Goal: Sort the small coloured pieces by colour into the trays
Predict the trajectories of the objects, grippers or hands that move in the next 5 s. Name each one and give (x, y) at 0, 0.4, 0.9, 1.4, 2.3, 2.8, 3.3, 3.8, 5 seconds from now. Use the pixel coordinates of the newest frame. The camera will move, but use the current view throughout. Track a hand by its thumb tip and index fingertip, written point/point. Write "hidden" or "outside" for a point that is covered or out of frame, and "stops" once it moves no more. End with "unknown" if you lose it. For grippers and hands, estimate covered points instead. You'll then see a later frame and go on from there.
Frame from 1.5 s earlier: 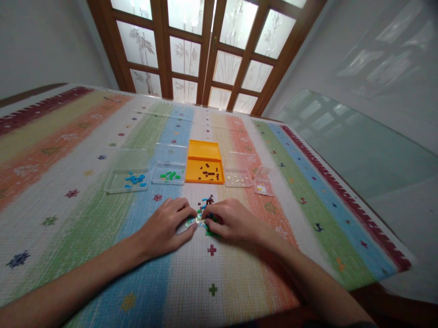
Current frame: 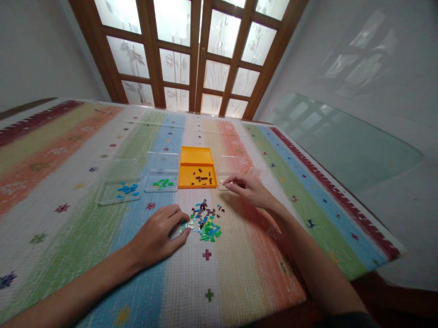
small white piece: hidden hidden hidden hidden (221, 186) (229, 180) hidden hidden hidden
left hand: (188, 227)/(190, 224) (188, 228)/(190, 225) (188, 229)/(190, 225) (177, 230)/(184, 215) (183, 229)/(185, 233) (177, 226)/(188, 227) (179, 232)/(184, 224) (179, 232)/(181, 229) (180, 230)/(182, 228)
right hand: (226, 185)/(224, 189) (232, 180)/(229, 182) (225, 188)/(221, 189) (192, 233)/(190, 230) (224, 188)/(222, 188) (232, 183)/(227, 182) (191, 234)/(188, 232) (187, 234)/(188, 235) (215, 222)/(211, 229)

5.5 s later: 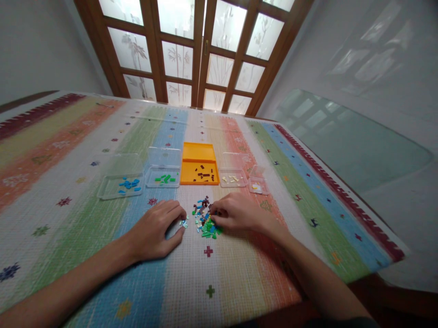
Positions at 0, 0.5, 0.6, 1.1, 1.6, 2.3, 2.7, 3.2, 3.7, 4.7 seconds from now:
small yellow piece: hidden hidden hidden (210, 217) (210, 212) (259, 181) (259, 182) hidden hidden hidden
right hand: (215, 218)/(214, 224) (211, 221)/(211, 222) (211, 222)/(210, 221) (212, 220)/(211, 221) (215, 214)/(214, 218) (262, 181)/(260, 184) (264, 183)/(259, 186) (262, 179)/(259, 183) (230, 202)/(227, 201) (222, 210)/(217, 212)

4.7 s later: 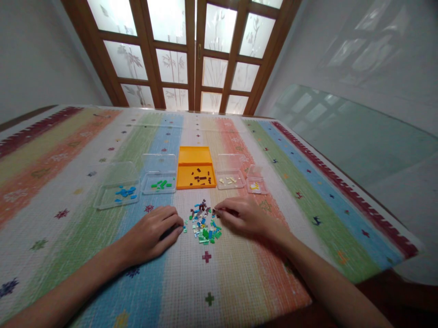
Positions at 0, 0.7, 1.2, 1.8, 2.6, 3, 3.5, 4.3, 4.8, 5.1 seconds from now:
small light blue piece: (183, 225) (147, 192) (113, 185) hidden hidden hidden hidden hidden hidden hidden
small light blue piece: hidden (178, 227) (178, 227) (178, 227) (179, 228) (167, 207) (135, 185) hidden hidden hidden
small blue piece: hidden hidden hidden hidden hidden hidden hidden hidden (198, 203) (181, 195)
left hand: (180, 228)/(183, 231) (143, 196)/(144, 193) (111, 185)/(109, 184) (103, 185)/(104, 181) (178, 230)/(180, 231) (164, 212)/(166, 214) (134, 190)/(136, 191) (183, 212)/(189, 210) (196, 203)/(195, 208) (180, 198)/(180, 200)

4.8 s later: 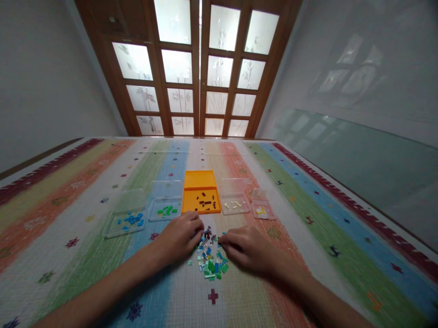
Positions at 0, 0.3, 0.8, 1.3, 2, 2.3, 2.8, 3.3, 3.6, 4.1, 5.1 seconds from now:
small blue piece: (203, 231) (186, 222) (130, 211) (127, 213) hidden hidden hidden hidden hidden hidden hidden
small blue piece: hidden hidden hidden hidden hidden hidden (203, 238) (191, 223) (148, 205) hidden hidden
left hand: (202, 230)/(201, 236) (185, 225)/(186, 228) (133, 213)/(131, 212) (129, 215)/(127, 211) (140, 228)/(145, 223) (184, 250)/(192, 247) (202, 241)/(204, 244) (188, 226)/(191, 229) (149, 208)/(146, 211) (116, 218)/(117, 211) (169, 240)/(173, 239)

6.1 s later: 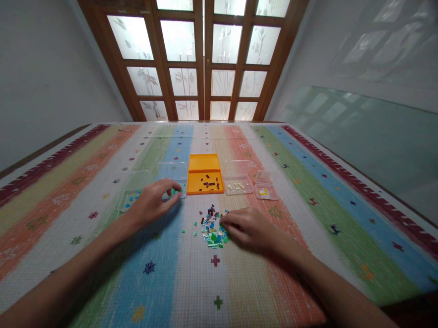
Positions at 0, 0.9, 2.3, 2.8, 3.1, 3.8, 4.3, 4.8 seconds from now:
small green piece: (181, 192) (165, 185) hidden hidden hidden hidden hidden hidden
small green piece: hidden hidden (214, 230) (165, 183) (163, 188) (163, 188) hidden hidden
tiny green piece: (183, 231) (183, 231) (183, 231) (183, 231) (183, 231) (183, 231) (172, 197) (158, 183)
left hand: (180, 195)/(180, 194) (162, 188)/(168, 186) (208, 234)/(215, 232) (164, 186)/(164, 184) (158, 183)/(162, 180) (180, 233)/(187, 232) (172, 200)/(172, 201) (157, 186)/(158, 186)
right hand: (228, 226)/(225, 233) (232, 229)/(228, 235) (218, 233)/(216, 234) (220, 229)/(216, 229) (221, 228)/(218, 230) stops

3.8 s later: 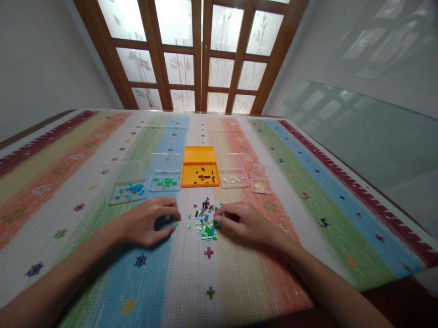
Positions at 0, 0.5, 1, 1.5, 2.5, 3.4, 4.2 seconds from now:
tiny green piece: (177, 224) (165, 189) (150, 175) hidden hidden hidden hidden
small dark brown piece: hidden hidden hidden hidden (210, 212) (203, 176) hidden
left hand: (173, 226)/(180, 225) (165, 192)/(165, 194) (149, 178)/(150, 178) (163, 189)/(166, 188) (192, 208)/(194, 210) (187, 206)/(190, 205) (182, 206)/(183, 209)
right hand: (216, 220)/(214, 224) (216, 221)/(215, 226) (216, 221)/(214, 226) (217, 219)/(215, 225) (213, 216)/(209, 216) (207, 179)/(204, 179) (216, 197)/(208, 205)

